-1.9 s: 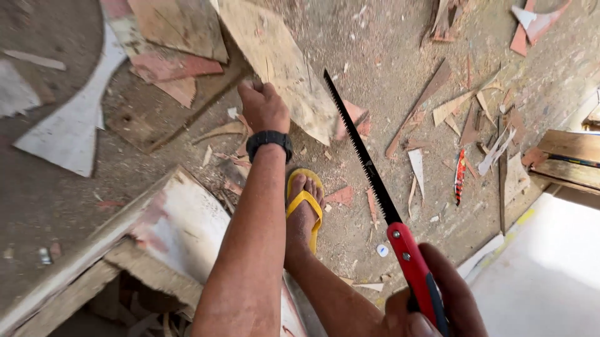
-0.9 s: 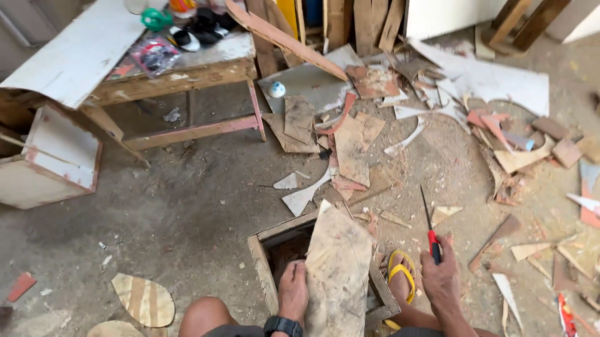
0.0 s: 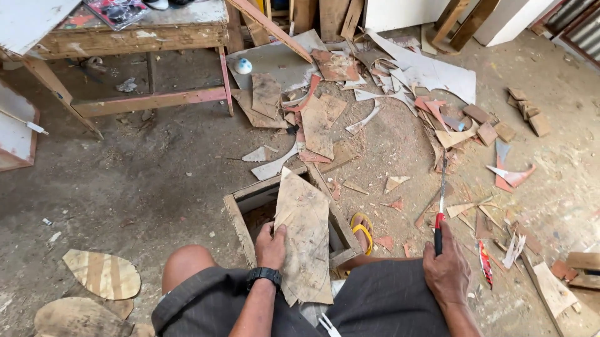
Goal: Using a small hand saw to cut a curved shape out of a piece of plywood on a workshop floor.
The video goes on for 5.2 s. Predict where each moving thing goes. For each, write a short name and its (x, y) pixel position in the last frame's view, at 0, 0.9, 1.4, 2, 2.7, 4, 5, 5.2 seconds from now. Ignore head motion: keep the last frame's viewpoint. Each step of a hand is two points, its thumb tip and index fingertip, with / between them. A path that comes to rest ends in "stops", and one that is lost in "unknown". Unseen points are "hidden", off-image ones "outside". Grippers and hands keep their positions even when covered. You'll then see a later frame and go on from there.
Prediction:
plywood piece with a pencilled curved outline: (304, 238) (273, 205) (313, 217) (297, 240) (298, 231) (312, 230) (324, 209) (325, 209)
left hand: (281, 226)/(280, 225) (247, 204)/(246, 198) (292, 210)/(288, 207) (266, 219)/(260, 209) (304, 240)/(299, 241) (292, 214)/(291, 217) (351, 196)/(352, 189) (310, 219)/(289, 210)

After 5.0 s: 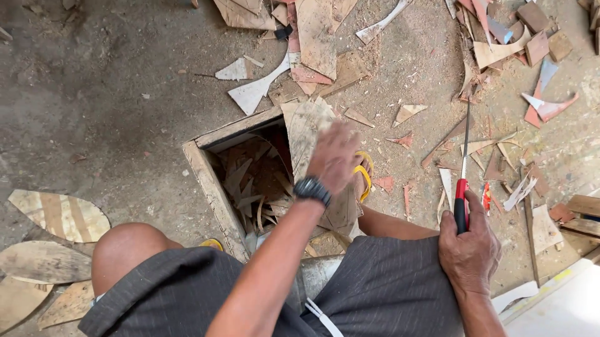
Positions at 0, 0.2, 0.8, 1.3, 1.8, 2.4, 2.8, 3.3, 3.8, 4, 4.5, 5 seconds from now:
plywood piece with a pencilled curved outline: (319, 164) (320, 163) (321, 164) (325, 167) (323, 169) (323, 169) (323, 169) (323, 168) (323, 167) (311, 173) (298, 189) (293, 195)
small hand saw with red and black handle: (463, 176) (463, 175) (464, 177) (467, 182) (472, 184) (477, 188) (531, 225) (460, 226) (414, 197) (403, 190) (365, 174) (355, 183)
left hand: (357, 147)/(359, 135) (300, 173)/(274, 158) (300, 185)/(292, 171) (296, 193)/(297, 180) (268, 183)/(266, 176) (278, 208)/(277, 210) (271, 206)/(265, 195) (317, 155)/(294, 132) (316, 147)/(298, 121) (307, 151)/(301, 120) (307, 157)/(290, 128) (324, 167)/(311, 127)
right hand: (448, 212)/(468, 191) (448, 212)/(467, 191) (448, 213)/(466, 192) (452, 216)/(470, 196) (456, 218)/(474, 196) (456, 221)/(480, 197) (507, 266)/(535, 241) (458, 270)/(474, 239) (412, 239)/(428, 212) (399, 230)/(415, 204) (365, 214)/(378, 186) (359, 219)/(369, 192)

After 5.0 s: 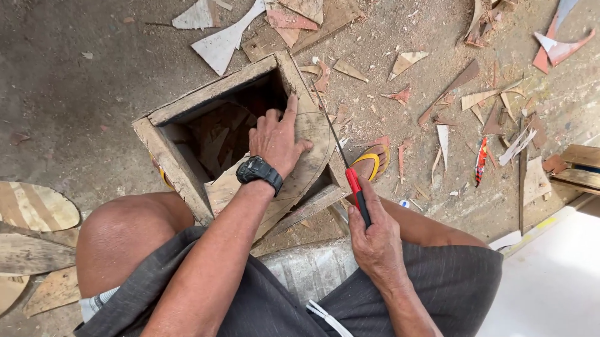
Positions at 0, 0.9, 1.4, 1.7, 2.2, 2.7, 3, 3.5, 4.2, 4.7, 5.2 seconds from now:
small hand saw with red and black handle: (348, 167) (350, 167) (351, 175) (337, 146) (339, 158) (333, 147) (342, 147) (342, 169) (336, 159) (331, 146) (329, 138)
left hand: (311, 143)/(293, 95) (322, 179)/(323, 126) (322, 183)/(323, 128) (321, 185)/(323, 130) (324, 186)/(325, 129) (321, 152)/(327, 128) (322, 148)/(327, 126) (314, 145)/(323, 125) (316, 154)/(325, 129) (316, 166)/(324, 128) (321, 152)/(324, 129)
right hand: (352, 209)/(364, 176) (357, 208)/(363, 176) (358, 215)/(363, 185) (340, 178)/(343, 150) (343, 190)/(348, 159) (337, 177)/(347, 145) (343, 181)/(356, 158) (343, 208)/(358, 178) (337, 195)/(347, 165) (330, 179)/(337, 149) (327, 166)/(336, 139)

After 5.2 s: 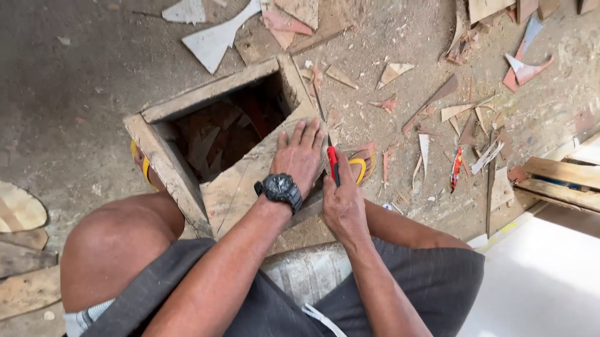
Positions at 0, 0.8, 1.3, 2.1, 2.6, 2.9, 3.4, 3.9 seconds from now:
plywood piece with a pencilled curved outline: (264, 172) (270, 180) (271, 179) (275, 180) (277, 183) (276, 179) stops
small hand saw with red and black handle: (330, 144) (331, 143) (336, 166) (337, 152) (353, 192) (332, 140) (343, 174) (346, 172)
left hand: (317, 157)/(320, 135) (305, 157)/(318, 127) (308, 176)/(321, 129) (319, 179)/(320, 127) (321, 180)/(321, 123) (316, 184)/(319, 130) (317, 179)/(319, 128) (306, 168)/(321, 121)
right hand: (329, 172)/(336, 146) (328, 177)/(335, 148) (333, 201)/(344, 169) (339, 185)/(345, 154) (353, 222)/(360, 188) (335, 167)/(335, 138) (344, 207)/(348, 173) (350, 206)/(357, 173)

